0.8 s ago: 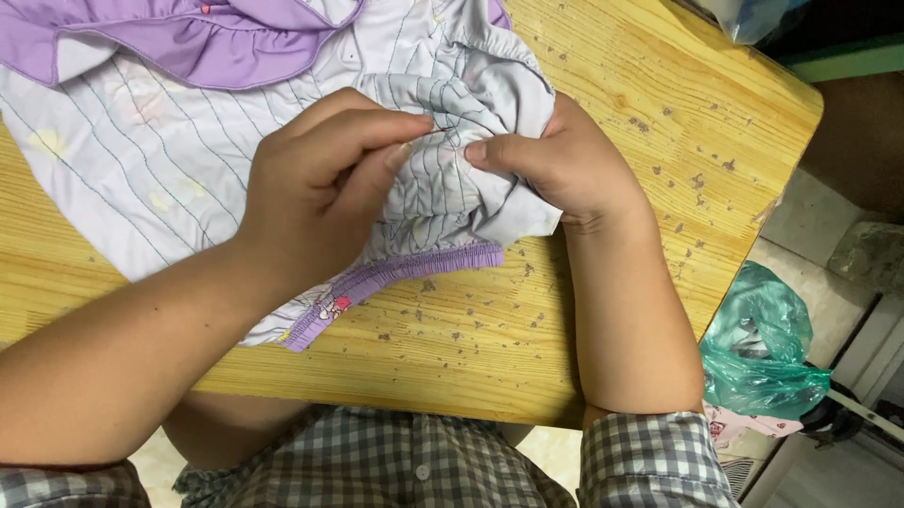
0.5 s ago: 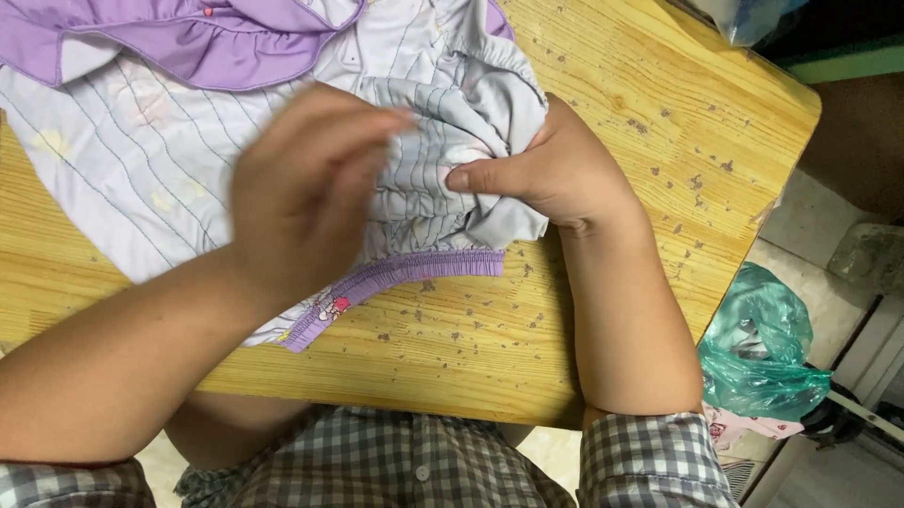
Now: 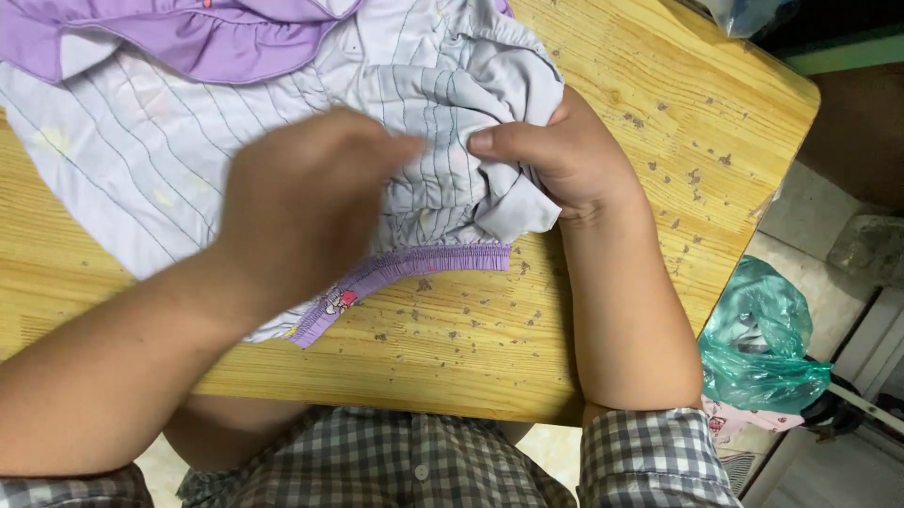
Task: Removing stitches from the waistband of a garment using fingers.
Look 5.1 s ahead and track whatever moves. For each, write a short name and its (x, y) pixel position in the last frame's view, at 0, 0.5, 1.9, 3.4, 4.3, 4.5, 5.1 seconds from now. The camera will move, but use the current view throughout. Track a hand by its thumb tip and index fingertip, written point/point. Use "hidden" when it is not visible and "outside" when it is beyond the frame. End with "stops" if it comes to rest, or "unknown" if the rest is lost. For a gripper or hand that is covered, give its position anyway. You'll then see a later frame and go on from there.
seam ripper with cream handle: (401, 152) (387, 165) (386, 168) hidden (379, 173) (380, 173) hidden
left hand: (349, 165)/(423, 152) (366, 178)/(427, 168) (372, 179)/(433, 165) outside/(108, 7) (372, 184)/(433, 167) (368, 185)/(434, 168) (366, 161)/(418, 141)
right hand: (474, 147)/(468, 98) (468, 148)/(464, 101) (470, 145)/(464, 79) (457, 169)/(454, 107) (468, 163)/(467, 107) stops

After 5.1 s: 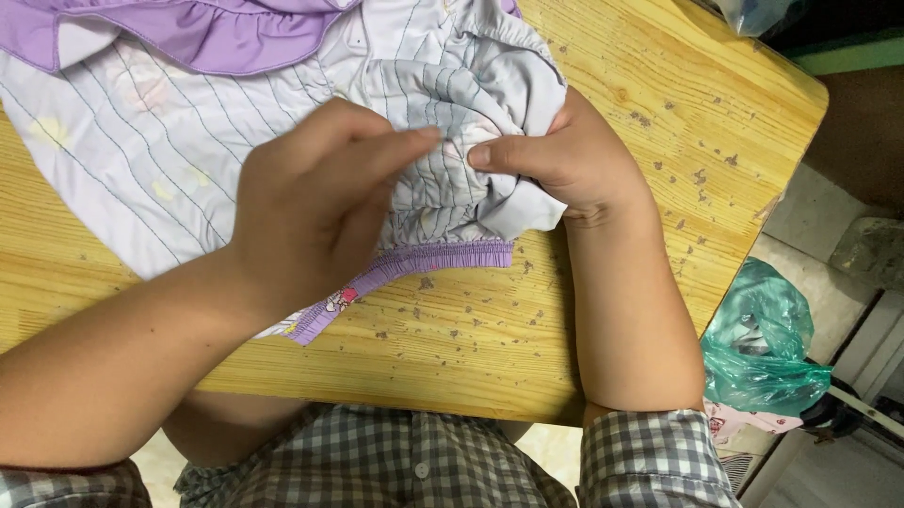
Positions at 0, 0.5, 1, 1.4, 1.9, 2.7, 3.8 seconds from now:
white and purple striped garment: (294, 99) (299, 97) (300, 102) (298, 102) (298, 101) (356, 125) (313, 115)
seam ripper with cream handle: hidden hidden (386, 169) (384, 167) (417, 187) (303, 107) hidden
left hand: (371, 158)/(425, 138) (211, 49)/(251, 69) (376, 183)/(433, 168) (367, 180)/(443, 161) (460, 191)/(394, 222) (342, 103)/(335, 54) unknown
right hand: (470, 161)/(467, 101) (473, 154)/(469, 90) (476, 158)/(471, 101) (471, 156)/(467, 89) (472, 158)/(465, 105) (472, 156)/(467, 98) (467, 170)/(465, 126)

